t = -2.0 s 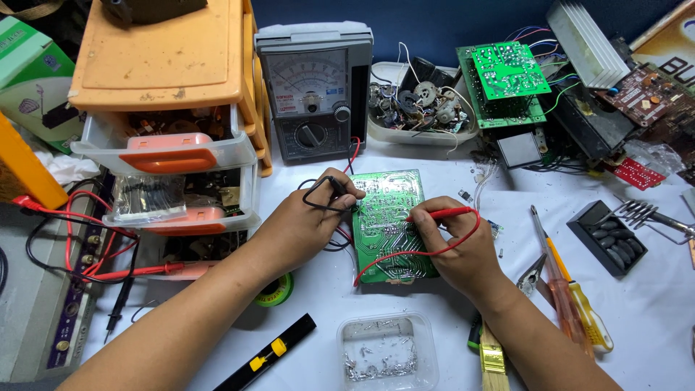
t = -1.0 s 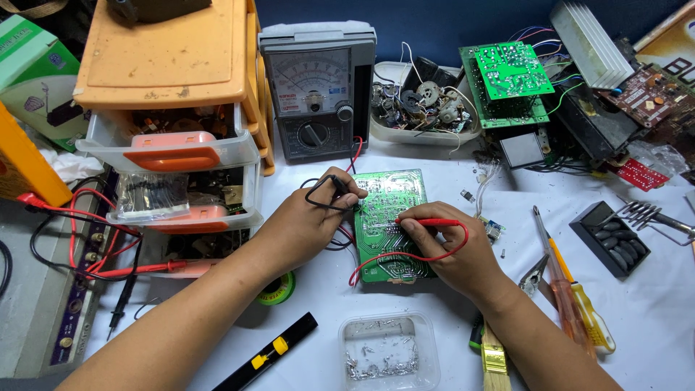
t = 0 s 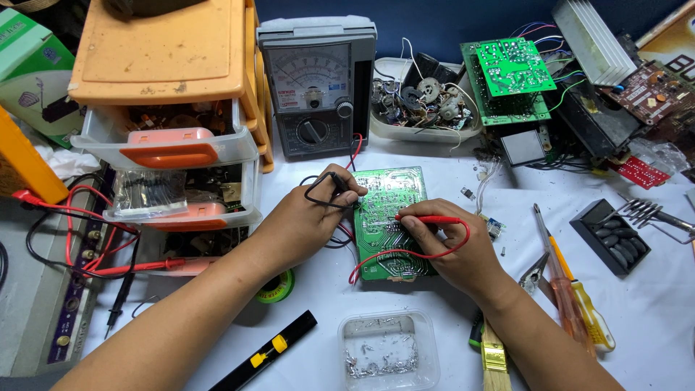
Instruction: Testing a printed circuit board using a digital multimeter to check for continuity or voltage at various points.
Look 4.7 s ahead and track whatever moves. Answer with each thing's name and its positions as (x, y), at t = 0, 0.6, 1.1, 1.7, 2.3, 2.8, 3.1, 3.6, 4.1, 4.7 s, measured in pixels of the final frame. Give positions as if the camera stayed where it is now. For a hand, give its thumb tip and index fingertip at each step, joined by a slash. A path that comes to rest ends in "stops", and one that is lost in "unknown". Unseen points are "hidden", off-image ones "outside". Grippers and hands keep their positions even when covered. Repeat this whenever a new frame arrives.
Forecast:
red multimeter probe: (432, 219) (432, 220) (431, 219) (430, 220) (446, 206) (447, 189) (426, 182) (426, 189) stops
right hand: (407, 217)/(399, 210) (406, 217)/(399, 211) (407, 215)/(399, 210) (406, 215)/(398, 208) (421, 205)/(411, 202) (418, 191)/(407, 190) (407, 183)/(397, 192) (406, 190)/(398, 195) stops

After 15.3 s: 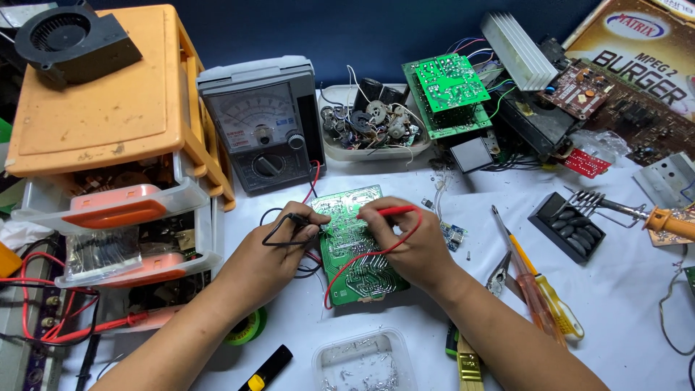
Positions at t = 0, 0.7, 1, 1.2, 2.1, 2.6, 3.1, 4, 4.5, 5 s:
red multimeter probe: (390, 211) (407, 193) (417, 201) (421, 201) (419, 204) stops
right hand: (366, 209)/(361, 211) (386, 190)/(380, 199) (395, 201)/(386, 205) (399, 200)/(389, 201) (395, 201)/(387, 206) (394, 205)/(389, 205) (394, 206)/(389, 207) stops

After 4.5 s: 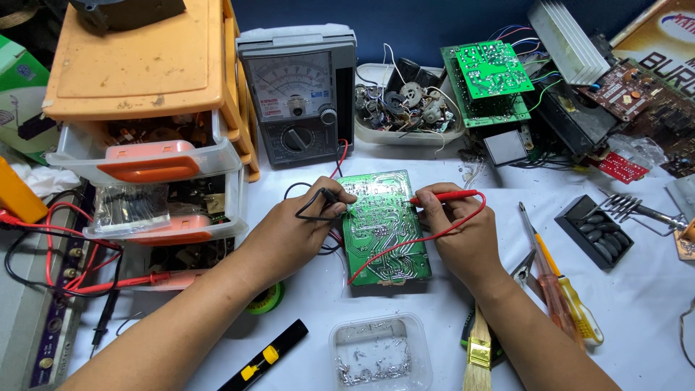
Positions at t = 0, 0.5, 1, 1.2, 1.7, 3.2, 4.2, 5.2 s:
red multimeter probe: (446, 195) (448, 196) (447, 196) (447, 197) (448, 199) (447, 201) (444, 202) (438, 207)

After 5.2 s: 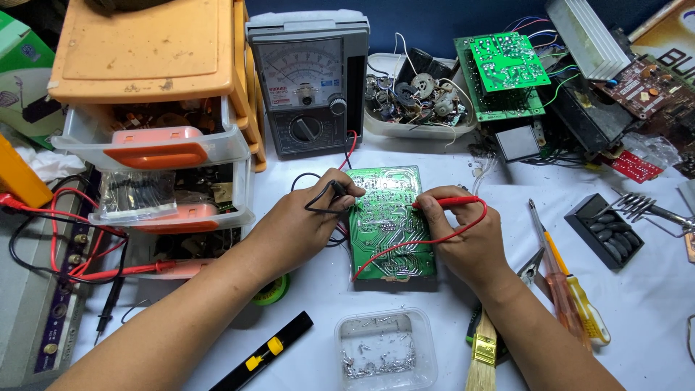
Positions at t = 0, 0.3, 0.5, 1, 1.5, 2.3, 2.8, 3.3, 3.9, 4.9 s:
red multimeter probe: (447, 202) (449, 202) (447, 202) (445, 203) (444, 203) (442, 204) (440, 205) (438, 208) (438, 210) (433, 209)
right hand: (423, 198)/(417, 200) (425, 197)/(417, 201) (425, 198)/(417, 200) (421, 198)/(414, 200) (420, 199)/(415, 203) (419, 200)/(412, 204) (416, 202)/(411, 200) (415, 206)/(411, 198) stops

